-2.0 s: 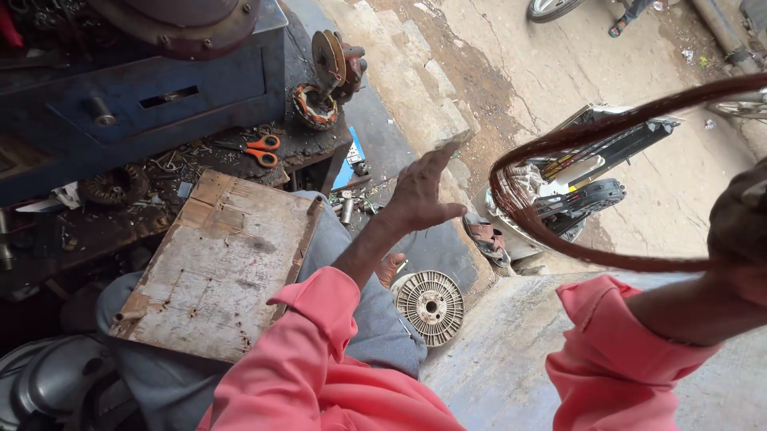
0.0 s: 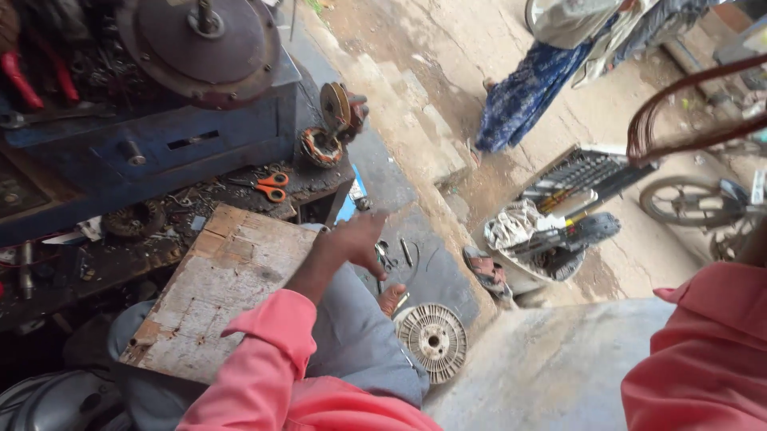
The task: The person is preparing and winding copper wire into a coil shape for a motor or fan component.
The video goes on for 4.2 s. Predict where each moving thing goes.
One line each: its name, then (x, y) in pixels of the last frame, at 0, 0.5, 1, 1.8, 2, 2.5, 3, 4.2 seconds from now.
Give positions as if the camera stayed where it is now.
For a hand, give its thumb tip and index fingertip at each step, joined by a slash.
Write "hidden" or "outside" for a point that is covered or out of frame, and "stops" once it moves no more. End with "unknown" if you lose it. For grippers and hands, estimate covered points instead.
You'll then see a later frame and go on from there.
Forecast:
copper wire coil: hidden hidden (587, 159) (480, 247) (496, 240) (485, 259) (474, 276) (452, 234)
left hand: (385, 274)/(380, 210) (485, 242)/(453, 158) (487, 257)/(457, 187) (298, 83)/(314, 92) (329, 224)/(335, 164) (482, 282)/(520, 206) (461, 256)/(477, 244) (440, 202)/(445, 193)

